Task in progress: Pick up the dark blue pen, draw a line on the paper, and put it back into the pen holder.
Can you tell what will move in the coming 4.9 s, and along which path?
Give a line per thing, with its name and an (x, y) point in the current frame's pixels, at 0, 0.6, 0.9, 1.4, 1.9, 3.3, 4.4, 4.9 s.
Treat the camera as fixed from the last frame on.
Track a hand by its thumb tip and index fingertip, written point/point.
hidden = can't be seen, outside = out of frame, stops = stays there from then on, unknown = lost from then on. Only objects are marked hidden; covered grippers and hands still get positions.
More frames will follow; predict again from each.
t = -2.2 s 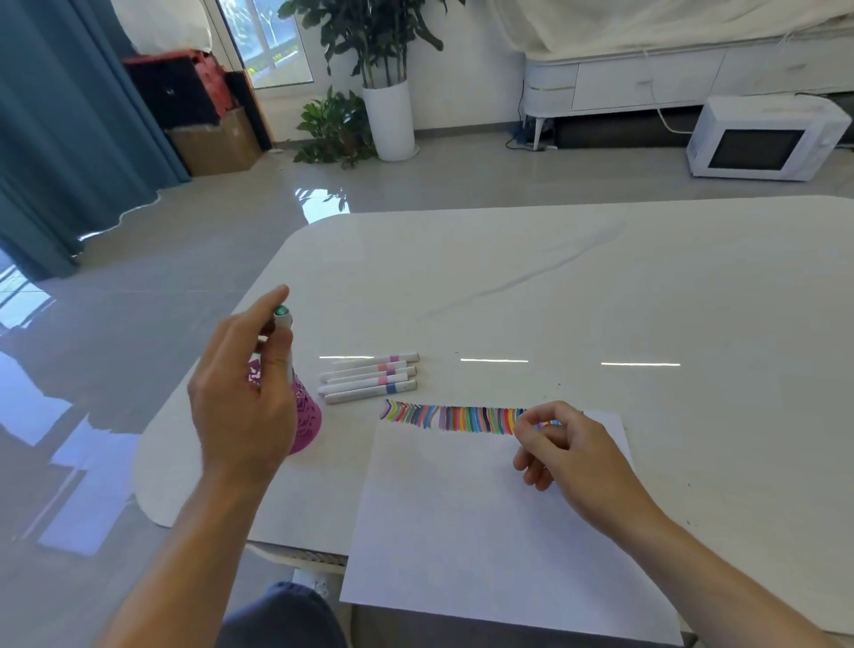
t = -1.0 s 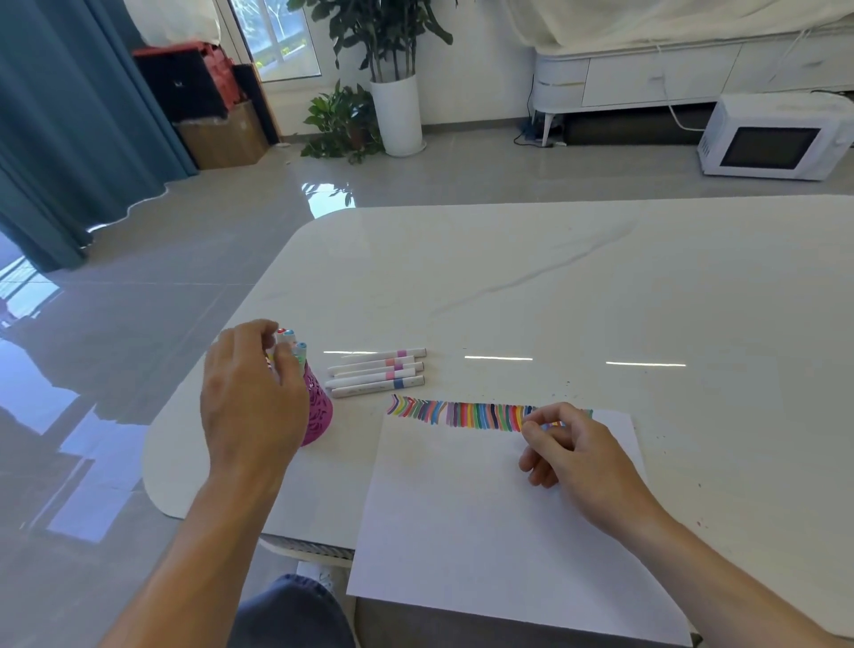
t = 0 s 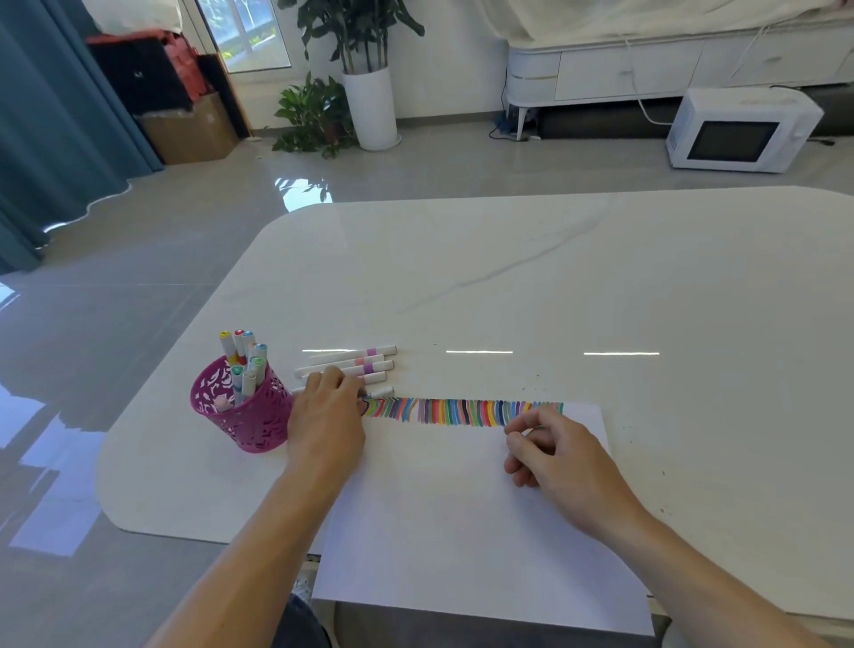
white marker with dark blue band: (374, 391) (417, 351) (476, 381) (556, 417) (584, 427) (640, 404) (630, 415) (631, 419)
left hand: (355, 406)/(357, 397) (421, 368)/(428, 342) (460, 385)/(466, 325) (502, 419)/(517, 417) (514, 431)/(526, 439) (536, 451)/(533, 444) stops
right hand: (512, 435)/(509, 440) (512, 438)/(508, 444) (512, 437)/(511, 441) (528, 435)/(537, 441) (528, 439)/(567, 456) (592, 398)/(587, 401) (577, 420)/(587, 425) (579, 428)/(595, 436)

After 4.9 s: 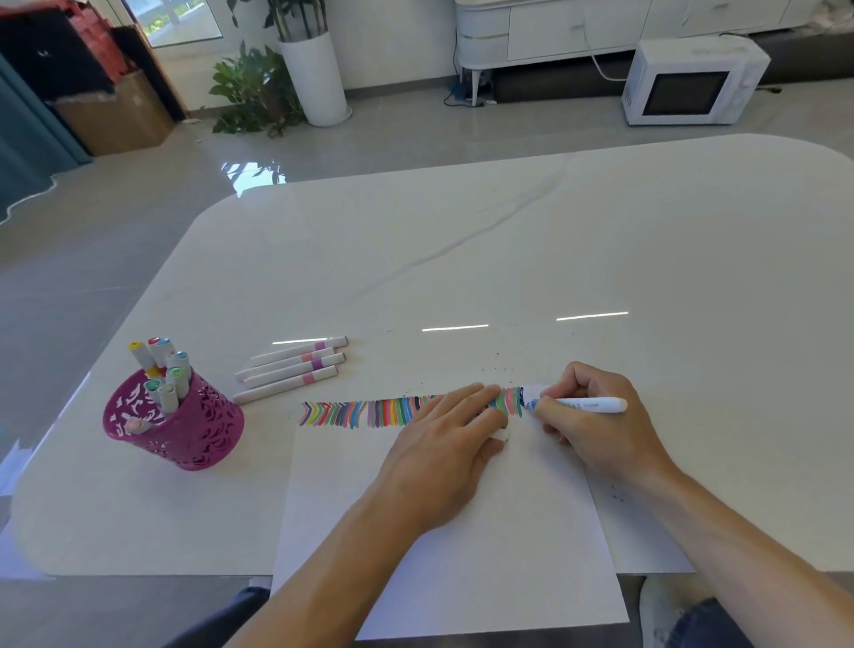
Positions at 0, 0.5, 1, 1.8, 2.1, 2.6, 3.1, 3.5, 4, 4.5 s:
white marker with dark blue band: (578, 405) (584, 399) (558, 357) (507, 370) (510, 372) (495, 370) (427, 384) (209, 358) (106, 348) (145, 387)
left hand: (495, 437)/(495, 428) (494, 436)/(496, 424) (471, 391)/(481, 376) (445, 398)/(460, 392) (443, 392)/(465, 388) (428, 385)/(449, 376) (386, 368)/(392, 358) (201, 329)/(199, 285) (103, 341)/(95, 291) (173, 374)/(169, 362)
right hand: (540, 406)/(556, 413) (544, 400)/(559, 409) (528, 361)/(529, 360) (501, 361)/(496, 379) (503, 363)/(495, 379) (492, 366)/(479, 372) (456, 400)/(453, 393) (437, 431)/(433, 420) (427, 450)/(426, 417) (430, 450)/(425, 419)

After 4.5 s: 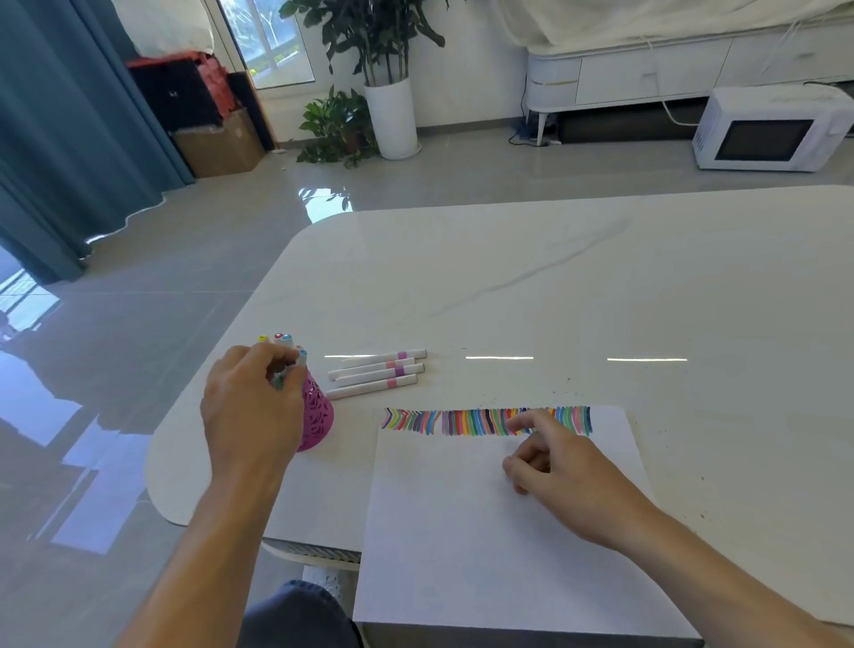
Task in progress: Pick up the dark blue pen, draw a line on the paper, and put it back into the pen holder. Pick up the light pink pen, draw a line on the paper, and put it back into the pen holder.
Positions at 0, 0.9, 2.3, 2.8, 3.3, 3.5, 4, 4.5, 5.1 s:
white marker with light pink band: (372, 386) (397, 384) (547, 428) (576, 446) (619, 443) (618, 419) (632, 413) (654, 425) (649, 427)
left hand: (299, 364)/(297, 353) (376, 413)/(391, 380) (522, 418)/(535, 416) (530, 438)/(554, 442) (534, 421)/(555, 418) (554, 417)/(562, 412) (576, 440)/(582, 428) (574, 444)/(577, 432) (570, 443)/(573, 434)
right hand: (508, 458)/(503, 429) (523, 464)/(520, 454) (537, 433)/(541, 441) (559, 441)/(595, 469) (583, 427)/(629, 467) (618, 407)/(624, 445) (628, 416)/(626, 390) (617, 410)/(637, 418) (610, 412)/(635, 427)

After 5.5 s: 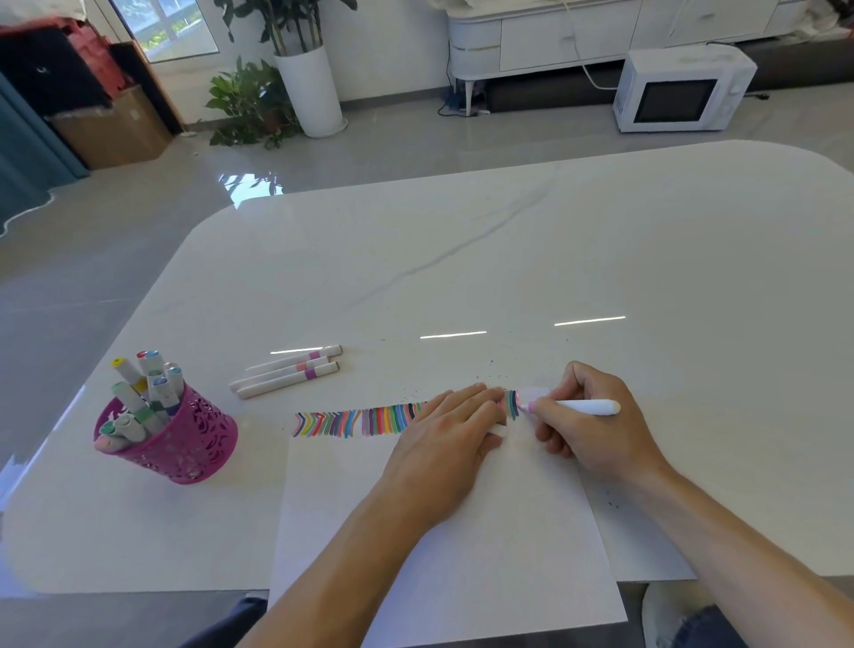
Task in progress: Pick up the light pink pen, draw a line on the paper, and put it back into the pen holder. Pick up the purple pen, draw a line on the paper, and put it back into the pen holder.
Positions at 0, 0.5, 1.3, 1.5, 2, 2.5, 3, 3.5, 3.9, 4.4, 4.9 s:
white marker with light pink band: (571, 408) (578, 407) (518, 378) (503, 384) (481, 393) (474, 400) (208, 378) (123, 384) (144, 400) (163, 404) (163, 404)
left hand: (494, 431)/(497, 422) (495, 429)/(500, 418) (432, 392)/(449, 394) (425, 399)/(448, 395) (416, 414)/(437, 417) (407, 416)/(430, 414) (215, 362)/(218, 344) (136, 375)/(125, 346) (165, 399)/(161, 388) (290, 403)/(301, 375) (292, 397)/(300, 381)
right hand: (536, 404)/(563, 410) (539, 408)/(568, 413) (495, 371)/(486, 382) (480, 380)/(480, 392) (467, 394)/(464, 402) (460, 405)/(455, 407) (435, 435)/(440, 430) (432, 452)/(434, 445) (434, 451)/(433, 445) (444, 446)/(440, 440) (460, 456)/(456, 451)

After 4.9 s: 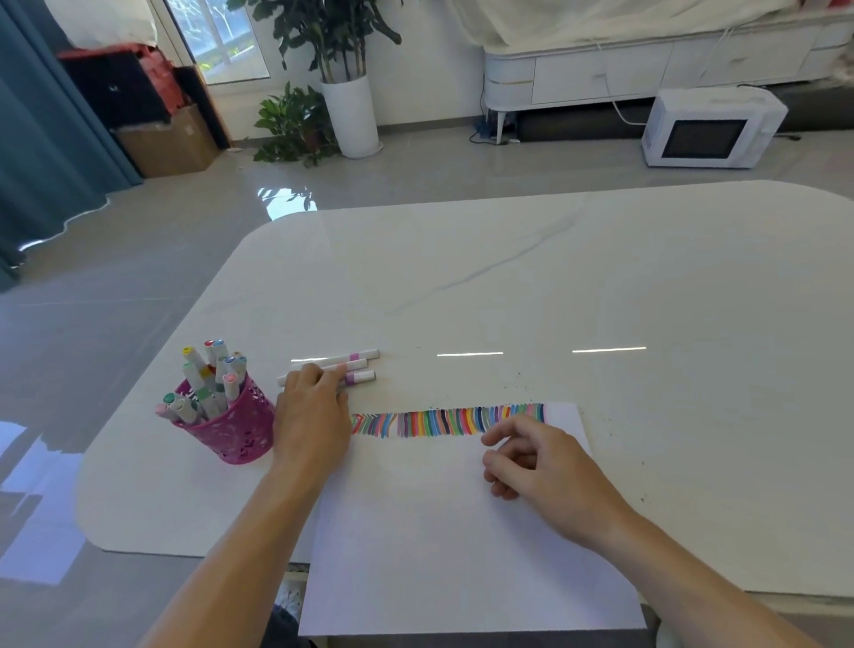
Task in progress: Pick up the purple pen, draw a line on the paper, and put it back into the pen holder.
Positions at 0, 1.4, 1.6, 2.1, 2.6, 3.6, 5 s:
white marker with purple band: (347, 378) (510, 416) (530, 426) (535, 444) (544, 443) (618, 405) (599, 414)
left hand: (335, 393)/(341, 379) (491, 412)/(498, 399) (498, 417)/(508, 414) (505, 437)/(508, 444) (506, 433)/(513, 432) (521, 439)/(525, 427) (522, 440)/(526, 430)
right hand: (491, 455)/(487, 450) (507, 427)/(500, 418) (520, 432)/(511, 429) (507, 445)/(545, 468) (506, 437)/(560, 470) (580, 381)/(570, 404) (561, 412)/(583, 423)

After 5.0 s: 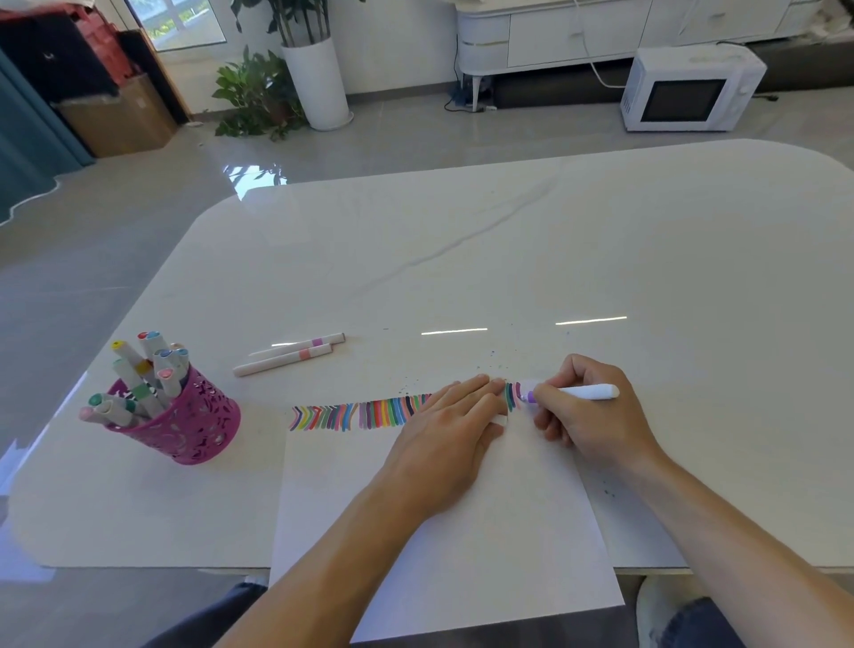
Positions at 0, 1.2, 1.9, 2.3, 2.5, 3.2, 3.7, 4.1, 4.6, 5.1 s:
white marker with purple band: (571, 394) (565, 366) (517, 347) (498, 355) (495, 360) (363, 374) (157, 326) (156, 353) (181, 375) (181, 377)
left hand: (494, 423)/(499, 412) (469, 376)/(481, 365) (431, 379)/(445, 378) (429, 386)/(447, 382) (428, 388)/(443, 382) (332, 343)/(339, 339) (130, 322)/(139, 292) (156, 343)/(153, 322) (177, 373)/(175, 356) (291, 369)/(296, 343)
right hand: (535, 391)/(557, 402) (512, 364)/(527, 362) (486, 357)/(473, 365) (476, 362)/(464, 372) (473, 367)/(462, 374) (450, 416)/(448, 404) (443, 421)/(436, 407) (439, 424)/(434, 409) (441, 426)/(433, 412) (459, 427)/(455, 415)

